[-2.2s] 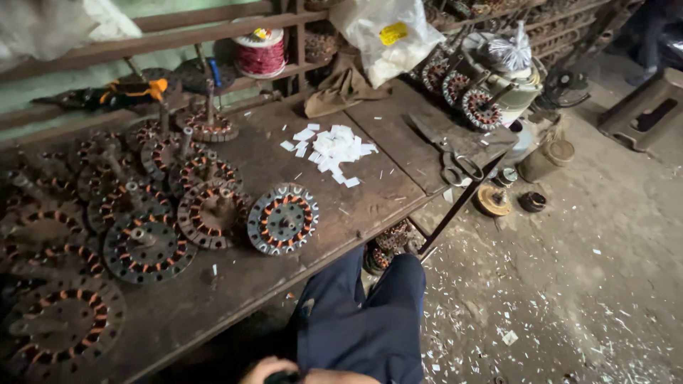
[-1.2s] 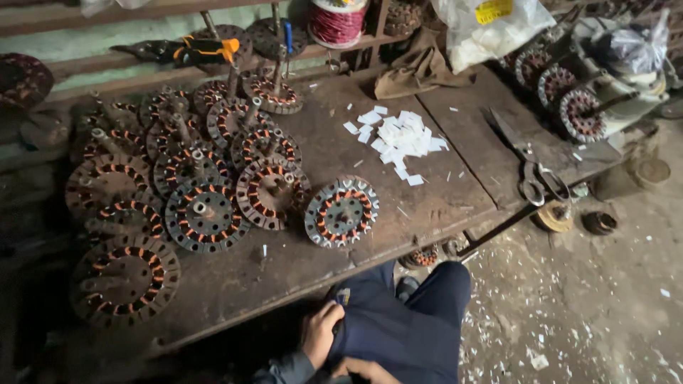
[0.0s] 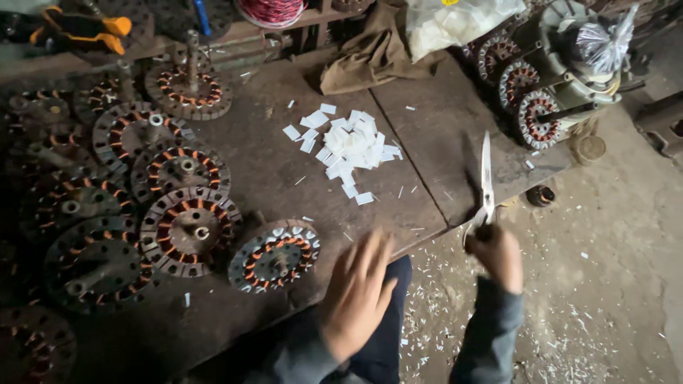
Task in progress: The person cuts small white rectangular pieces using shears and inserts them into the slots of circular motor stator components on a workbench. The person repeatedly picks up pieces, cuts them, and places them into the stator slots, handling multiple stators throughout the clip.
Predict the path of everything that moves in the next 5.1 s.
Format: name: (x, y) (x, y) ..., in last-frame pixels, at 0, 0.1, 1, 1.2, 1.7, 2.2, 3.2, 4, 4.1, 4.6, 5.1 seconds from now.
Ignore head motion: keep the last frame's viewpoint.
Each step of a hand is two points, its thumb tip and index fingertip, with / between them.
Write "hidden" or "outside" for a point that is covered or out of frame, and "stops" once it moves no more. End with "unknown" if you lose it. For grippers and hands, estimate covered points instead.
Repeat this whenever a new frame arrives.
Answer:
large metal shears: (488, 201) (475, 224) (392, 319) (387, 321) (389, 324) (389, 336) (399, 318) (446, 200) stops
small white insulation piece: (364, 198) (364, 198) (376, 238) (378, 248) (391, 255) (394, 253) (395, 260) (398, 276) (387, 289) (329, 300) (284, 308)
left hand: (387, 288)/(383, 247) (404, 249)/(380, 198) (388, 243)/(393, 241) (385, 245)/(387, 237) (383, 249)/(387, 241) (387, 246)/(389, 241) (391, 257)/(393, 252) (386, 279)/(387, 268) (367, 290)/(367, 278) (312, 309)/(309, 313) (271, 300)/(260, 303)
right hand: (470, 238)/(475, 235) (460, 261)/(457, 259) (367, 346)/(384, 336) (369, 341)/(389, 349) (376, 326)/(382, 311) (381, 336)/(378, 328) (385, 329)/(387, 326) (417, 256)/(415, 248) (394, 287)/(389, 282) (330, 305)/(328, 296) (270, 312)/(273, 292)

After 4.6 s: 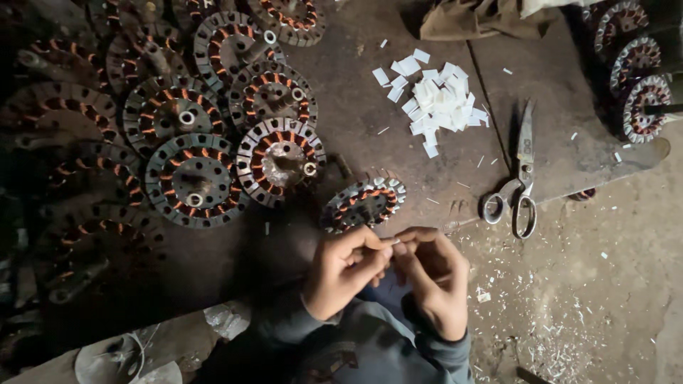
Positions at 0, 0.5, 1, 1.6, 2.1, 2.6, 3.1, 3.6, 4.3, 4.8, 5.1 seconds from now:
stator with white slot liners: (364, 206) (364, 206) (363, 187) (360, 182) (366, 187) (359, 192) (359, 192) (359, 192) (348, 192) (356, 191) (357, 196)
small white insulation piece: (392, 242) (351, 237) hidden hidden (358, 196) (338, 221) hidden hidden hidden hidden hidden
left hand: (389, 254)/(384, 256) (353, 235)/(340, 234) (325, 191)/(330, 165) (324, 191)/(329, 171) (332, 206)/(333, 192) (324, 224)/(331, 212) (308, 237)/(298, 229) (302, 204)/(300, 184) (318, 209)/(318, 184) (318, 210)/(319, 191) (323, 208)/(322, 193)
right hand: (403, 253)/(401, 243) (354, 249)/(362, 231) (357, 181)/(361, 169) (349, 174)/(349, 158) (355, 205)/(358, 198) (345, 236)/(353, 221) (324, 257)/(327, 229) (353, 206)/(358, 195) (346, 181)/(351, 171) (353, 193)/(353, 174) (355, 196)/(350, 175)

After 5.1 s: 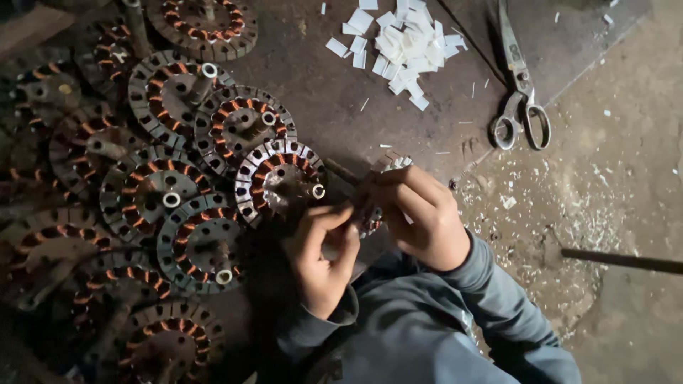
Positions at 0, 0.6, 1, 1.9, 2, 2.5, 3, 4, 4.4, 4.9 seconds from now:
large metal shears: (523, 84) (523, 84) (523, 84) (519, 100) (521, 97) (512, 166) (450, 213) (447, 210) (440, 210) (454, 202)
stator with white slot liners: (380, 194) (370, 193) (369, 194) (361, 188) stops
small white insulation piece: (420, 102) (420, 102) (420, 102) (420, 102) (420, 102) (440, 138) (456, 169) (457, 175) (454, 169) (445, 170)
left hand: (354, 226)/(348, 212) (369, 201)/(353, 190) (365, 200)/(350, 190) (477, 211)/(464, 175) (484, 177)/(462, 134) (470, 195)/(477, 174) (460, 180)/(461, 168) (463, 180)/(461, 170) (460, 175)/(456, 166) (457, 177)/(457, 168)
right hand: (384, 202)/(373, 186) (384, 195)/(379, 171) (379, 190)/(376, 170) (505, 150)/(525, 132) (509, 151)/(533, 133) (515, 206)/(508, 220) (438, 236)/(441, 211) (441, 221)/(437, 205) (440, 224)/(442, 217) (466, 211)/(468, 205)

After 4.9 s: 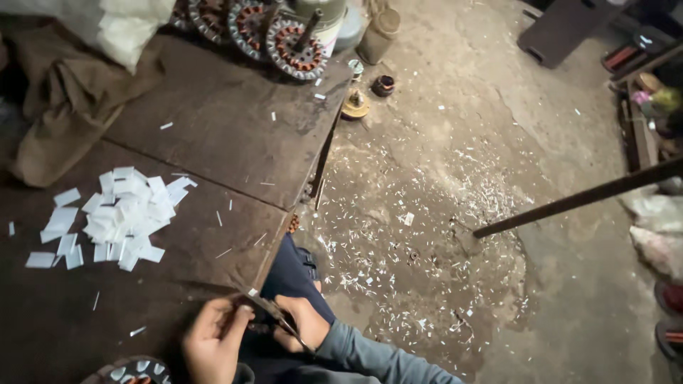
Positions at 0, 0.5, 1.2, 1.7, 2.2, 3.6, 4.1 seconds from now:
large metal shears: (280, 317) (278, 309) (249, 193) stops
stator with white slot liners: (128, 375) (128, 375) (128, 375) (128, 375) (128, 375) (159, 364) outside
small white insulation piece: (251, 293) (245, 294) (239, 296) (246, 364) outside hidden hidden
left hand: (245, 308)/(241, 299) (247, 306)/(242, 297) (240, 315)/(237, 302) outside outside outside outside
right hand: (279, 331)/(279, 321) (270, 342)/(287, 327) (256, 311)/(252, 300) outside/(247, 383) outside outside outside

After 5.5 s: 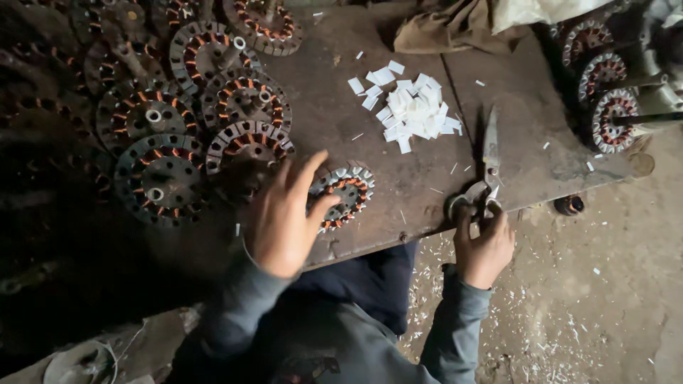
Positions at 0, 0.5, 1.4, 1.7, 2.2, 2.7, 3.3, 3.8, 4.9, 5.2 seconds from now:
large metal shears: (490, 181) (463, 240) (404, 277) (398, 276) (391, 281) (379, 289) (442, 261) (503, 186) stops
small white insulation piece: (404, 145) (408, 176) (415, 231) (420, 230) (424, 234) (423, 240) (423, 234) (423, 230) (368, 264) (364, 212)
left hand: (340, 195)/(325, 159) (443, 197)/(429, 150) (412, 233)/(417, 223) (423, 232)/(425, 226) (431, 235)/(431, 227) (430, 239)/(430, 235) (427, 240)/(426, 233) (421, 237)/(423, 228) (364, 261)/(355, 262) (343, 224)/(343, 209)
right hand: (466, 208)/(490, 205) (450, 274)/(444, 271) (377, 293)/(390, 282) (370, 289)/(378, 280) (367, 302)/(369, 292) (351, 302)/(354, 293) (417, 277)/(422, 273) (451, 241)/(450, 235) (370, 276)/(374, 259) (374, 225)/(377, 216)

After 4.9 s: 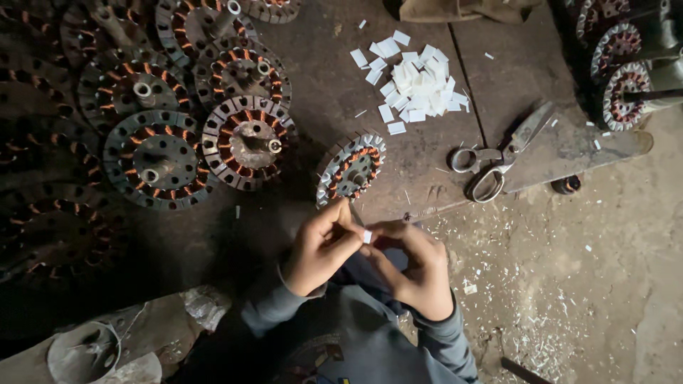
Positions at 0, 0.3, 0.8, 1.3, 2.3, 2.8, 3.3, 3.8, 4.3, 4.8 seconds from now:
large metal shears: (508, 156) (508, 156) (508, 156) (508, 156) (508, 156) (508, 156) (508, 156) (508, 156) (509, 176) (476, 220)
stator with white slot liners: (351, 171) (351, 171) (346, 175) (376, 187) (377, 191) (366, 211) (361, 216) (388, 216) (356, 186) (356, 186)
small white insulation piece: (367, 237) (366, 183) hidden hidden hidden hidden hidden hidden hidden hidden
left hand: (364, 233)/(354, 234) (344, 195)/(344, 179) (338, 175)/(335, 138) (365, 201)/(377, 169) (356, 215)/(376, 174) (356, 217)/(360, 197) (359, 197)/(362, 182) (371, 224)/(379, 203) (424, 213)/(436, 181) (423, 227)/(438, 206)
right hand: (370, 250)/(375, 232) (377, 197)/(380, 187) (361, 164)/(363, 152) (388, 198)/(399, 192) (389, 208)/(389, 198) (392, 221)/(403, 208) (384, 229)/(396, 215) (406, 228)/(423, 208) (473, 193)/(499, 188) (465, 250)/(457, 250)

